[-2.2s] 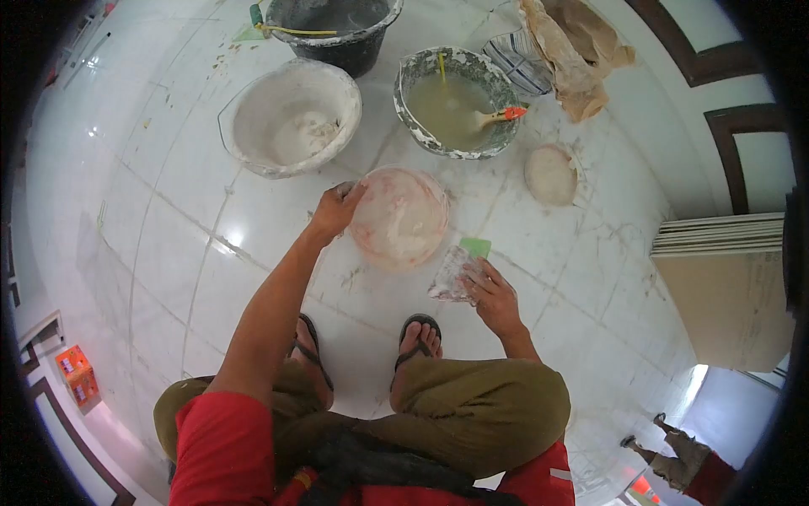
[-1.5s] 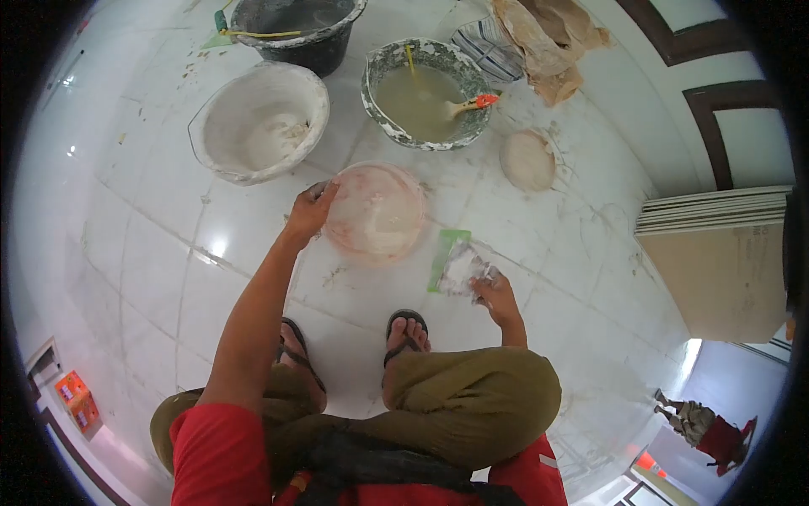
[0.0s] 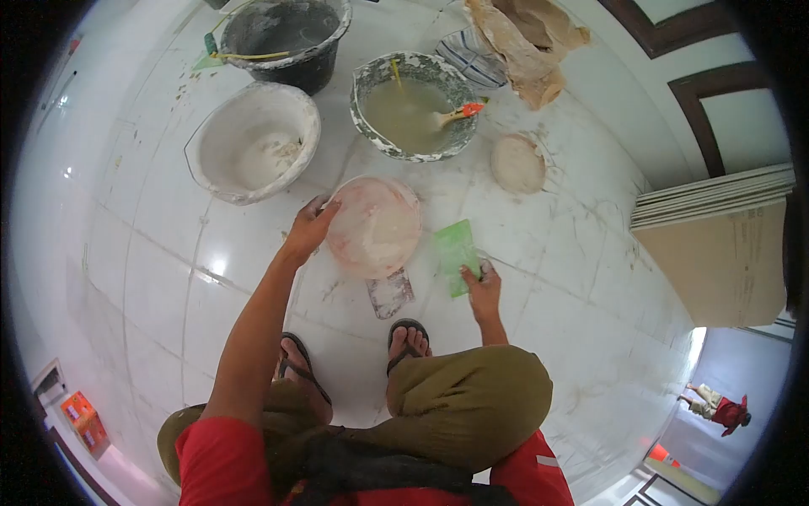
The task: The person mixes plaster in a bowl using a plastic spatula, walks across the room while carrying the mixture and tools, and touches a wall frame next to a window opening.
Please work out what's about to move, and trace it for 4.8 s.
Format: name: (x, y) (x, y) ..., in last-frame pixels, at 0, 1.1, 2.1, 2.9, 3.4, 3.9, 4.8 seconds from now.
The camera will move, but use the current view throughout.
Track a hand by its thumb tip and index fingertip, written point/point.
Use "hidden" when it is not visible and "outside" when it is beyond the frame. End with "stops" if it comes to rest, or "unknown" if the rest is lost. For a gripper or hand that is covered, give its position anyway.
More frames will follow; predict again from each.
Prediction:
green plastic spatula: (458, 257) (390, 245) (396, 252) (413, 268) (399, 240) (384, 258) (388, 267)
left hand: (339, 201)/(336, 198) (341, 215)/(335, 201) (345, 226)/(339, 203) (363, 224)/(353, 202) (361, 231)/(353, 211) (357, 225)/(348, 208) (358, 224)/(349, 206)
right hand: (457, 271)/(466, 259) (428, 248)/(419, 233) (429, 270)/(429, 238) (436, 275)/(438, 266) (432, 257)/(419, 237) (413, 282)/(394, 262) (411, 280)/(389, 260)

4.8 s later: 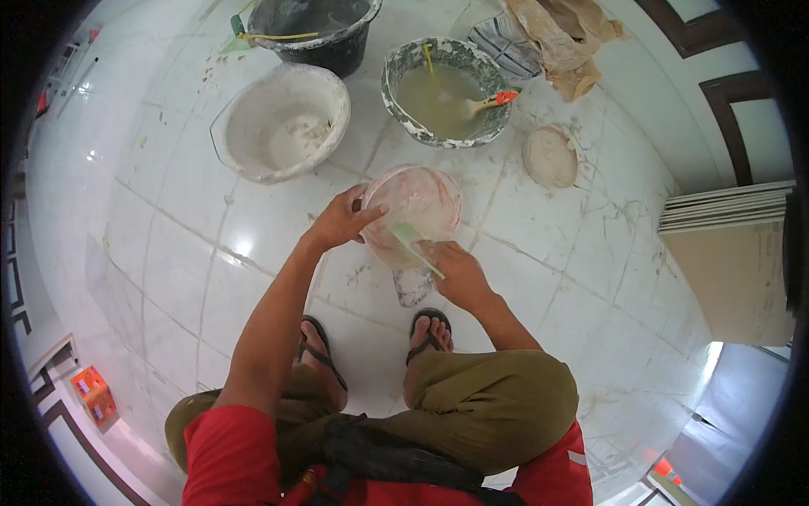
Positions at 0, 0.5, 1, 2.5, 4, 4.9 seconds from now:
green plastic spatula: (416, 249) (442, 252) (432, 253) (447, 248) (411, 254) (443, 251)
right hand: (437, 268)/(415, 247) (450, 261)/(442, 243) (443, 262)/(434, 245) (449, 257)/(442, 239) (442, 274)/(418, 254) (447, 262)/(437, 245)

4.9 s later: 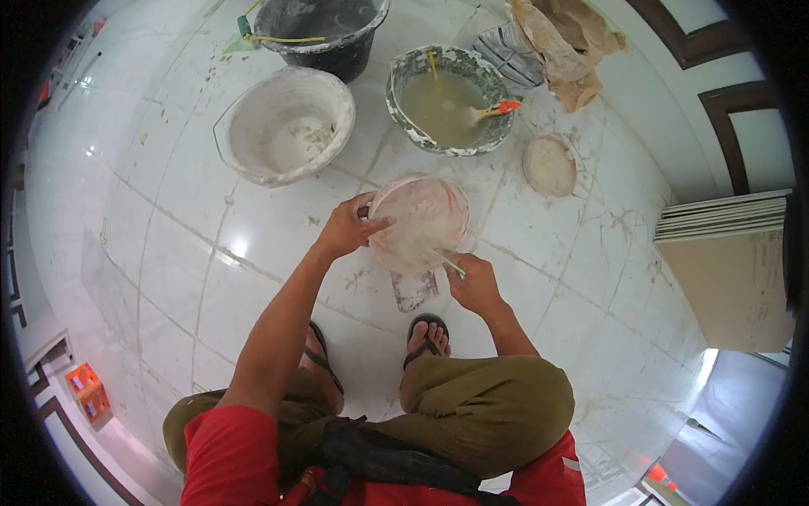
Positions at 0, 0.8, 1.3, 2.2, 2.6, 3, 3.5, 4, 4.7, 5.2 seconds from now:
green plastic spatula: (444, 258) (449, 249) (429, 253) (435, 246) (447, 240) (435, 250) (438, 248) (457, 247) (440, 262) (450, 249)
right hand: (448, 269)/(438, 252) (450, 261)/(443, 241) (438, 267)/(431, 248) (443, 256)/(442, 239) (451, 256)/(450, 235) (447, 266)/(440, 236) (450, 266)/(440, 241) (461, 255)/(456, 232) (444, 272)/(437, 251) (451, 265)/(447, 243)

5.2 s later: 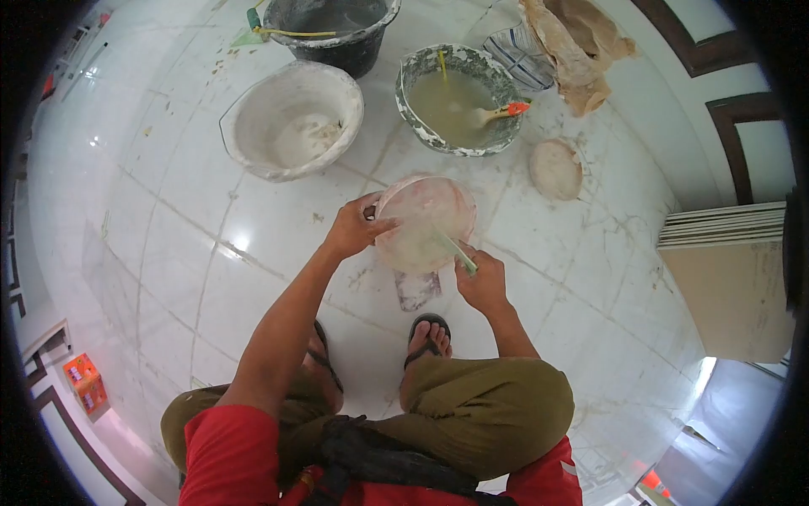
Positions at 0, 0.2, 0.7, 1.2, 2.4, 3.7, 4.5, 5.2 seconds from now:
green plastic spatula: (455, 249) (448, 254) (449, 255) (436, 251) (448, 244) (465, 242) (454, 257) (475, 253)
right hand: (456, 266)/(453, 244) (449, 267)/(444, 246) (452, 264)/(449, 248) (445, 264)/(441, 246) (455, 257)/(456, 243) (466, 255)/(466, 238) (461, 265)/(456, 252) (472, 259)/(471, 246)

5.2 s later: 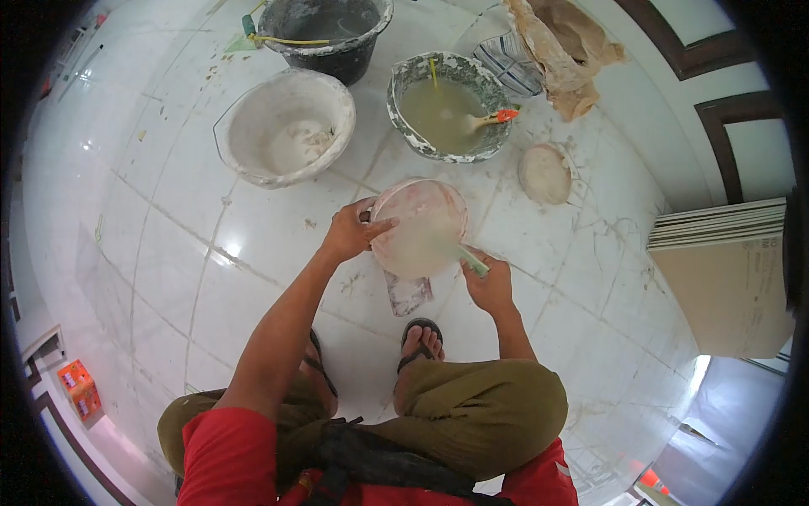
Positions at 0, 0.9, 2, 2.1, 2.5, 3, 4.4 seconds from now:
pink plastic mixing bowl: (418, 228) (398, 216) stops
green plastic spatula: (465, 257) (452, 262) (469, 248) (469, 250) (449, 266) (459, 271) (547, 40)
left hand: (394, 222)/(384, 204) (369, 205)/(357, 202) (376, 207)/(362, 198) (377, 207)/(363, 198) (374, 207)/(360, 200) (369, 205)/(356, 200) (362, 228)/(358, 215)
right hand: (463, 263)/(462, 251) (462, 276)/(461, 254) (472, 258)/(471, 253) (472, 260)/(470, 255) (456, 272)/(452, 268) (447, 270)/(445, 255) (559, 43)/(562, 37)

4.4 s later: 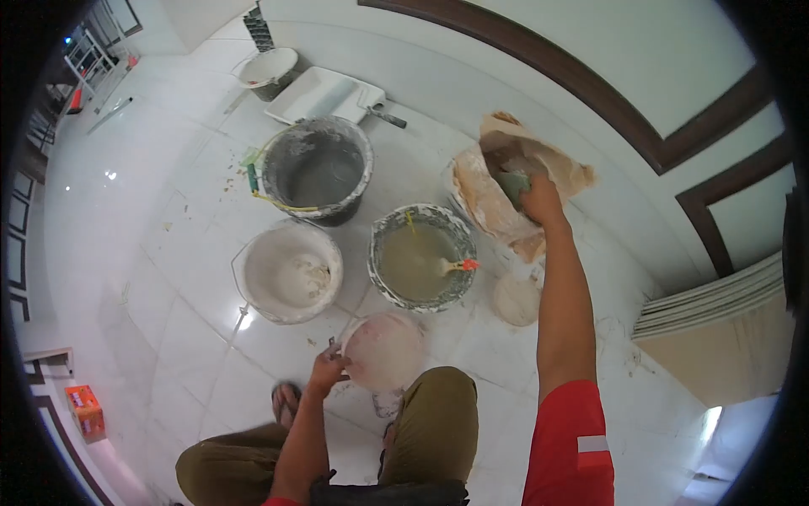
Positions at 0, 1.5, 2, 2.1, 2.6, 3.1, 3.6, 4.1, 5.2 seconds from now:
green plastic spatula: (512, 186) (524, 174) (540, 181) (542, 182) (549, 186) (553, 278) (428, 368) (424, 387) (421, 382)
left hand: (349, 360)/(348, 346) (354, 356)/(354, 338) (353, 353)/(355, 343) (353, 356)/(355, 345) (353, 357)/(350, 345) (352, 346)/(351, 337) (340, 347)/(344, 335) (340, 337)/(344, 331) (352, 341)/(353, 338)
right hand: (522, 190)/(527, 179) (536, 178)/(538, 174) (554, 187)/(556, 184) (555, 190)/(557, 186) (565, 198)/(564, 195) (571, 304)/(566, 297) (443, 386)/(443, 376) (423, 390)/(424, 379) (424, 389)/(426, 378)

